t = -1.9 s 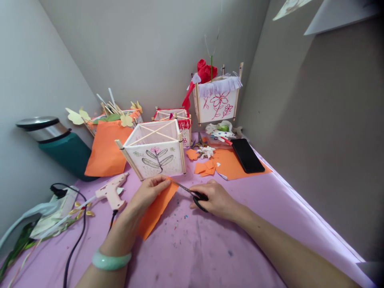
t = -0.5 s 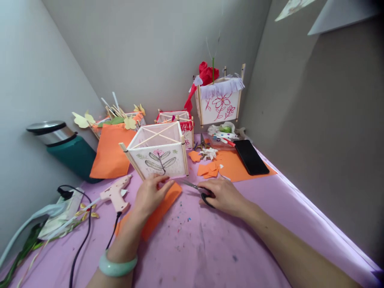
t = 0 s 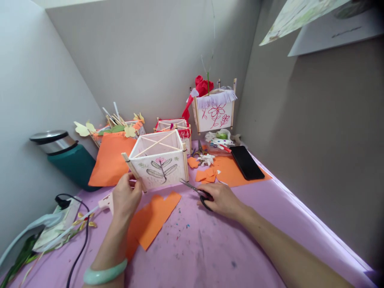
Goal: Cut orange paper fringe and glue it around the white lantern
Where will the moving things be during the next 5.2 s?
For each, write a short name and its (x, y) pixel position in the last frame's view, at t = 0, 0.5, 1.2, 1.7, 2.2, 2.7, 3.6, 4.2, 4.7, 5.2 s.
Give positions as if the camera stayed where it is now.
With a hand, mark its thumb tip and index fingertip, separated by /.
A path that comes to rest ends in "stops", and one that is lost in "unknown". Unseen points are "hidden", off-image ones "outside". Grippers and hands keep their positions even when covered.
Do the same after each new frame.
black-handled scissors: (199, 191) (200, 189) (202, 185) (202, 186) (202, 187) (198, 193) (194, 201) (194, 203) stops
folded orange paper strip: (158, 218) (158, 218) (158, 218) (158, 218) (162, 218) (159, 227) (158, 220) stops
white lantern with leaf and butterfly drawings: (157, 160) (145, 164) (151, 159) (158, 158) stops
left hand: (141, 178)/(139, 178) (131, 187)/(126, 187) (164, 179)/(159, 187) (174, 177)/(174, 177) (169, 202)/(162, 201) (174, 203)/(170, 199) (178, 190)/(182, 194) (179, 193)/(182, 196) stops
right hand: (200, 202)/(198, 193) (200, 199)/(197, 188) (200, 194)/(199, 185) (200, 194)/(199, 184) (199, 195)/(199, 184) (196, 202)/(194, 191) (190, 220)/(188, 199) (191, 221)/(188, 201) stops

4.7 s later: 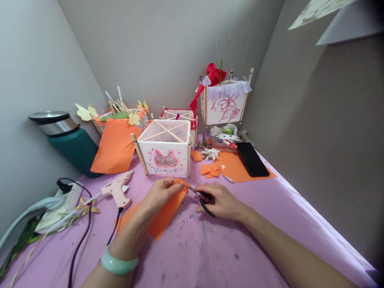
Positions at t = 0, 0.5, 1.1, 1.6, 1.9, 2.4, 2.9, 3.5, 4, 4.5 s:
left hand: (187, 184)/(189, 188) (187, 185)/(188, 189) (186, 184)/(187, 189) (186, 185)/(186, 190) (186, 184)/(186, 190) (184, 183)/(181, 190) (179, 180)/(180, 182) (183, 182)/(183, 184) stops

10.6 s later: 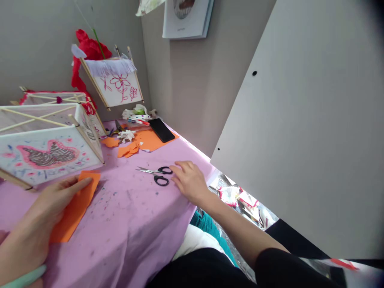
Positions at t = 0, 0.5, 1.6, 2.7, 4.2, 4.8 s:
black-handled scissors: (156, 174) (154, 175) (122, 174) (118, 174) stops
folded orange paper strip: (75, 208) (75, 210) (66, 207) (71, 207) (74, 207) (73, 204)
left hand: (93, 181)/(93, 181) (94, 178)/(96, 180) (81, 175)/(82, 180) (86, 172)/(94, 177) (90, 172)/(96, 178) (84, 169)/(90, 175)
right hand: (172, 181)/(169, 175) (160, 179)/(164, 176) (134, 176)/(123, 177) (120, 186)/(116, 182) (117, 186)/(113, 181) (118, 185)/(114, 179)

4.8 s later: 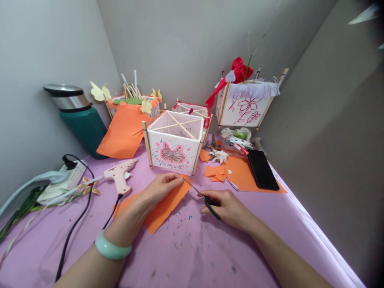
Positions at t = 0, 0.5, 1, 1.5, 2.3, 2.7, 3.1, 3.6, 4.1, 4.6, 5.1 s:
left hand: (186, 179)/(185, 184) (186, 180)/(186, 184) (186, 180)/(186, 184) (182, 176)/(181, 182) (183, 177)/(185, 182) (183, 177)/(185, 182) (185, 179)/(185, 182) (185, 180)/(185, 183) (185, 180)/(186, 183) (186, 180)/(186, 184) (180, 175)/(178, 180)

